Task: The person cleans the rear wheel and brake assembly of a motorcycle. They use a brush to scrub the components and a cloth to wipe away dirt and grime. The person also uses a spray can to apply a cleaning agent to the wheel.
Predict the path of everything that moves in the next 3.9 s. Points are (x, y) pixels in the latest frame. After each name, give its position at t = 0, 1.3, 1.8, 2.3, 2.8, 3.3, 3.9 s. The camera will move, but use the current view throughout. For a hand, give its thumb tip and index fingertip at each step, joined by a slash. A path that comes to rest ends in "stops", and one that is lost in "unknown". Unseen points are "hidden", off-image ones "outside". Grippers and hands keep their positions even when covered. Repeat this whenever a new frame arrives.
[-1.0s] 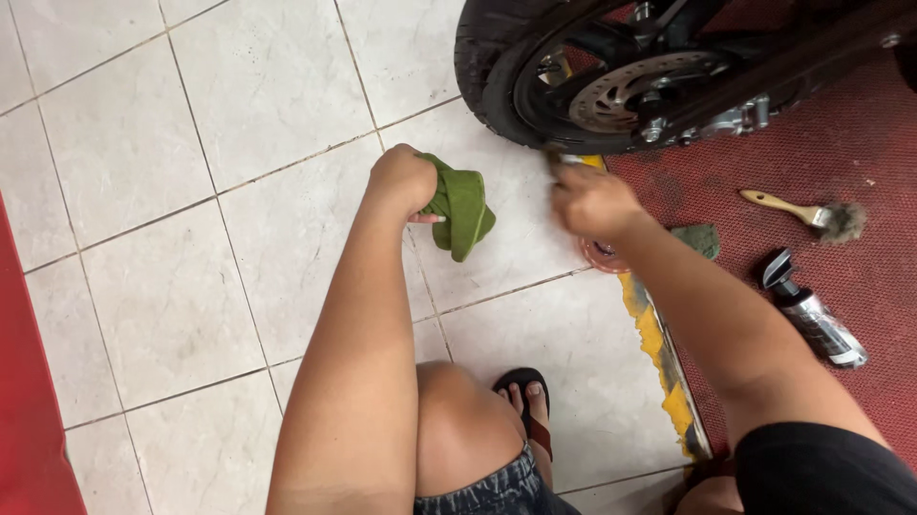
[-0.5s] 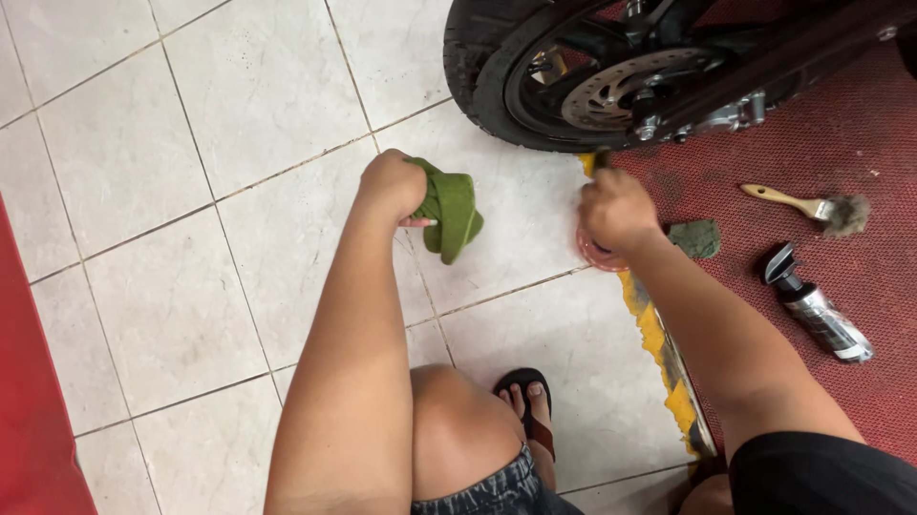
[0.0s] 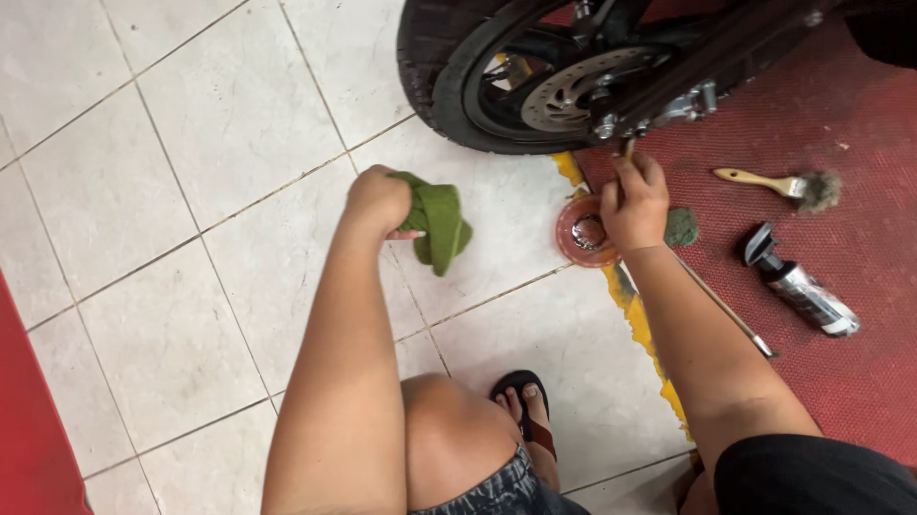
green microfiber cloth: (434, 223) (470, 221) (463, 190) (470, 191) (492, 165) (522, 142) (510, 146)
small wooden-handled detailing brush: (626, 154) (664, 147) (651, 150) (637, 160) (648, 154) (713, 130) (723, 140)
left hand: (397, 187)/(408, 183) (445, 171)/(451, 171) (439, 146)/(440, 143) (459, 137)/(458, 141) (469, 114)/(469, 110) (488, 76)/(492, 61) (479, 66)/(502, 73)
right hand: (596, 177)/(596, 152) (643, 156)/(649, 138) (626, 167)/(626, 148) (658, 148)/(655, 139) (672, 158)/(669, 144) (742, 128)/(738, 113) (711, 127)/(716, 112)

